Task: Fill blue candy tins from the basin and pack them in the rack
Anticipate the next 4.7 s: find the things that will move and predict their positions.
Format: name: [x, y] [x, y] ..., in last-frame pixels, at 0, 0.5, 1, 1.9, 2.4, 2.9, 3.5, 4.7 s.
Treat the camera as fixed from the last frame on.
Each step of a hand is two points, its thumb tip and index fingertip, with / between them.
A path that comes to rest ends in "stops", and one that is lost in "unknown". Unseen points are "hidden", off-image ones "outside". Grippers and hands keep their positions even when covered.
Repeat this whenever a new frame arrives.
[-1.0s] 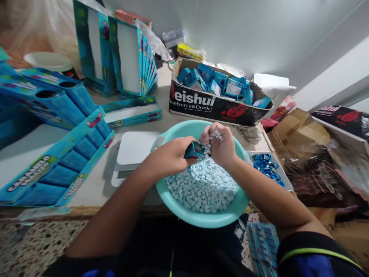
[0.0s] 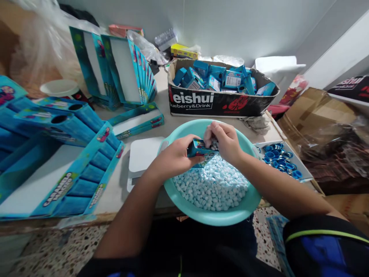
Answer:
blue candy tin: [200, 149] [198, 145] [193, 139] [196, 141] [180, 129] [139, 147] [140, 149] [159, 144]
left hand: [204, 158]/[203, 148] [203, 154]/[202, 140] [200, 149]/[197, 133] [200, 148]/[194, 130] [182, 138]/[168, 117] [142, 152]/[131, 140] [103, 147]/[120, 134] [152, 150]/[169, 142]
right hand: [214, 120]/[209, 140] [231, 114]/[209, 116] [203, 129]/[201, 119] [204, 122]/[191, 119] [195, 120]/[186, 121] [182, 173]/[179, 166] [194, 151]/[191, 154] [191, 160]/[184, 163]

